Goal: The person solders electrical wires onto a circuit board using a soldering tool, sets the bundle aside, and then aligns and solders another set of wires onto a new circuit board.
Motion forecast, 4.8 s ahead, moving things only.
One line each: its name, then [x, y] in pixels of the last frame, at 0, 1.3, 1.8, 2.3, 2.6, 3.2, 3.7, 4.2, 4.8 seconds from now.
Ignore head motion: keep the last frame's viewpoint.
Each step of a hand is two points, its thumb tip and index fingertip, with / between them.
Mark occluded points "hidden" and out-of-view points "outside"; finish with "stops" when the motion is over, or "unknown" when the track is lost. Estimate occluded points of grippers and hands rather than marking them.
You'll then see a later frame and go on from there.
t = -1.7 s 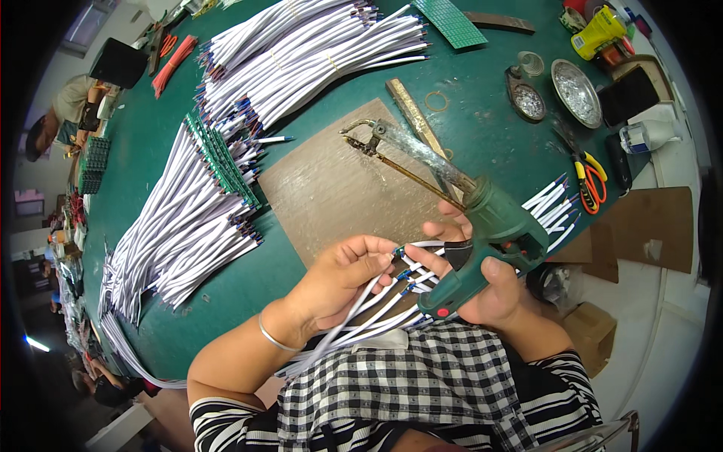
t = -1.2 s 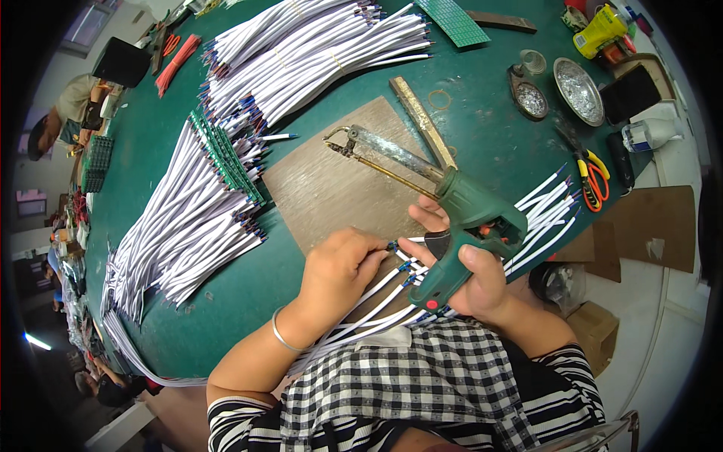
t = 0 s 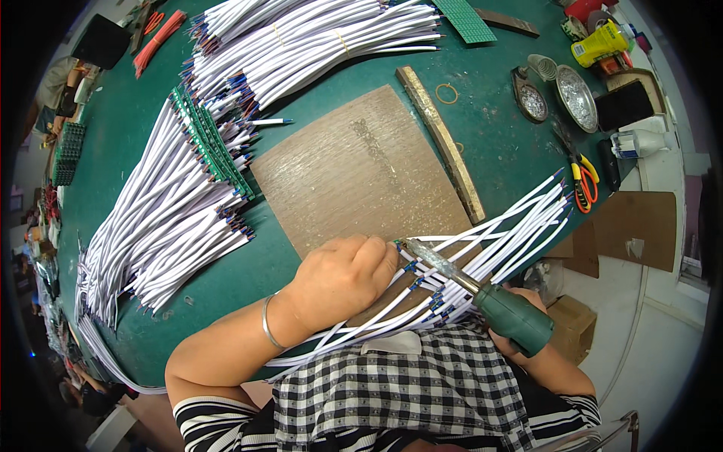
green soldering gun: [491, 303] [487, 302] [498, 301] [535, 262] [633, 118] [570, 102] [561, 91] stops
bundle of white wires joined by blue-tipped solder joints: [432, 292] [431, 293] [433, 292] [435, 291] [435, 299] [435, 303] [441, 309] [452, 319] [516, 427]
left hand: [378, 270]/[388, 251] [378, 269]/[388, 249] [376, 268]/[386, 250] [374, 268]/[386, 248] [372, 256]/[384, 240] [408, 337]/[391, 253] [412, 338]/[400, 261] [411, 322]/[438, 275] [487, 368]/[534, 379]
right hand: [488, 325]/[485, 308] [486, 322]/[485, 308] [487, 325]/[484, 310] [533, 303]/[528, 266] [642, 156]/[621, 138] [575, 143]/[569, 138] [474, 293]/[454, 245] [454, 277]/[434, 252] [521, 343]/[523, 358]

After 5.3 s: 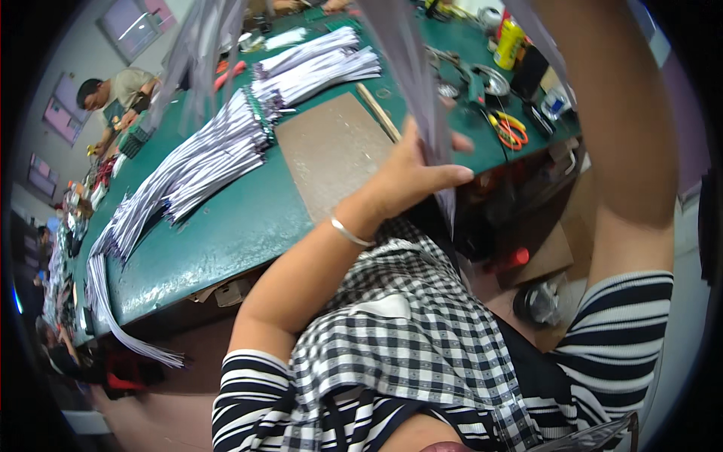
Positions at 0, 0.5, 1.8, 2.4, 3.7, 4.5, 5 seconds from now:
bundle of white wires joined by blue-tipped solder joints: [401, 45] [67, 230] [94, 294] [103, 268] stops
green circuit board strip with white wires: hidden hidden hidden hidden [209, 155] [235, 171] [306, 131]
left hand: [458, 168]/[445, 119] [142, 357]/[132, 333] [121, 304]/[106, 304] [132, 303]/[111, 298] [246, 176]/[245, 153] [131, 219]/[138, 193] [234, 34]/[235, 41]
right hand: outside [75, 106]/[80, 92] [164, 284]/[154, 284] [222, 289]/[212, 287] [255, 103]/[267, 94] [265, 57]/[276, 52] [402, 172]/[405, 174]

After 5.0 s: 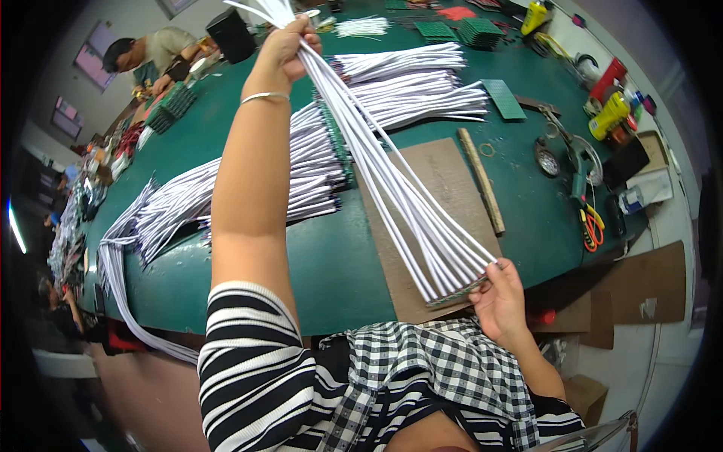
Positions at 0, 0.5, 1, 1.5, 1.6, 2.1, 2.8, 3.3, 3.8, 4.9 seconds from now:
green soldering gun: [577, 162] [577, 162] [577, 162] [577, 162] [577, 162] [584, 159] [630, 212] [523, 320] [527, 341] [501, 357]
green circuit board strip with white wires: [384, 169] [419, 198] [420, 182] [423, 199] stops
single white wire with blue tips: hidden hidden hidden hidden hidden hidden [294, 235] [355, 289] [365, 302] [364, 312]
left hand: [303, 15]/[303, 25] [414, 119]/[412, 82] [404, 283]/[418, 241] [304, 237]/[302, 209] [294, 227]/[293, 201] [332, 264]/[332, 231] [346, 230]/[350, 220] [398, 315]/[424, 299] [415, 321]/[424, 306] [413, 322]/[422, 314]
right hand: [490, 264]/[491, 263] [507, 304]/[515, 273] [455, 309]/[452, 265] [508, 269]/[516, 234] [556, 237]/[569, 214] [589, 179]/[586, 192] [620, 235]/[613, 228] [511, 354]/[502, 339] [510, 366]/[501, 350] [487, 368]/[491, 354]

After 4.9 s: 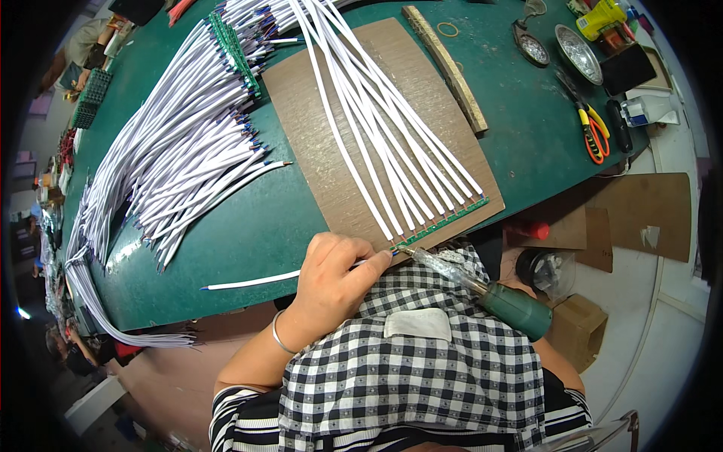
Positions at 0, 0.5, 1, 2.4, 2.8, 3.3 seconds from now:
green soldering gun: [497, 297] [496, 298] [494, 298] [523, 275] [526, 276] [508, 293]
single white wire with blue tips: hidden hidden hidden [207, 207] [273, 236] [298, 257]
right hand: [481, 306]/[485, 289] [478, 307]/[486, 291] [477, 306]/[486, 291] [508, 298]/[495, 268] [509, 305]/[499, 290] [489, 312]/[493, 290]

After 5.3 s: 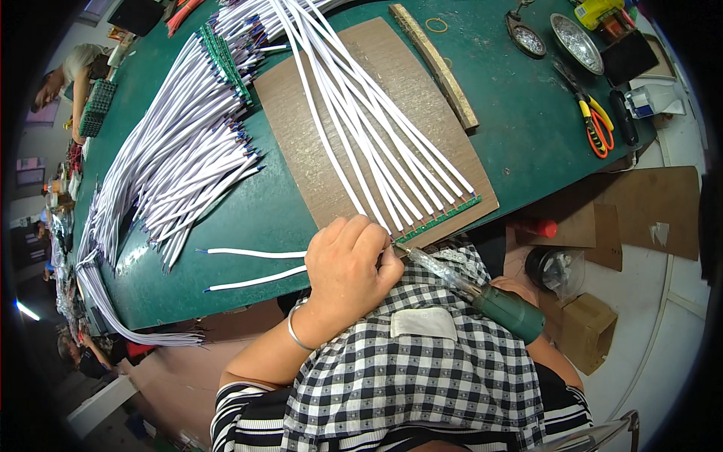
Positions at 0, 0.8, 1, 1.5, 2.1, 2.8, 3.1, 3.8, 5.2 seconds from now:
green soldering gun: [489, 301] [521, 276] [523, 273] [518, 278] [497, 295] [492, 295] [488, 294] [497, 296] [512, 296]
single white wire with blue tips: hidden [282, 261] [304, 257] stops
single white wire with blue tips: hidden hidden hidden [249, 231] [297, 252] [303, 247] [302, 248] hidden [306, 252]
right hand: [473, 309]/[488, 289] [496, 296]/[494, 278] [498, 298]/[496, 287] [496, 303]/[497, 279] [479, 316]/[486, 292] [474, 307]/[486, 286] [472, 309]/[482, 288] [479, 310]/[490, 287] [490, 315]/[506, 286]

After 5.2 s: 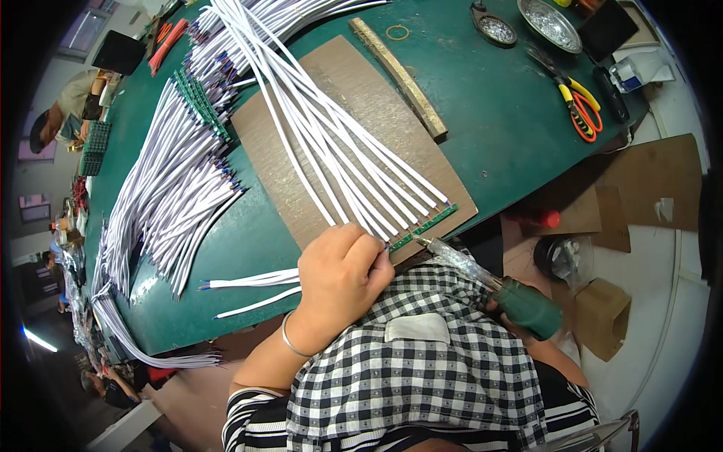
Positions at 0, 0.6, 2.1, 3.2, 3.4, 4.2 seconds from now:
green soldering gun: [509, 295] [492, 296] [489, 297] [521, 274] [525, 272] [517, 280]
left hand: [377, 253]/[375, 250] [379, 255]/[376, 255] [381, 255]/[377, 253] [392, 255]/[385, 252] [307, 215]/[298, 210] [235, 200]/[230, 199]
right hand: [489, 316]/[502, 286] [482, 315]/[489, 287] [475, 309]/[484, 289] [507, 294]/[497, 262] [511, 299]/[498, 265] [500, 301]/[497, 277]

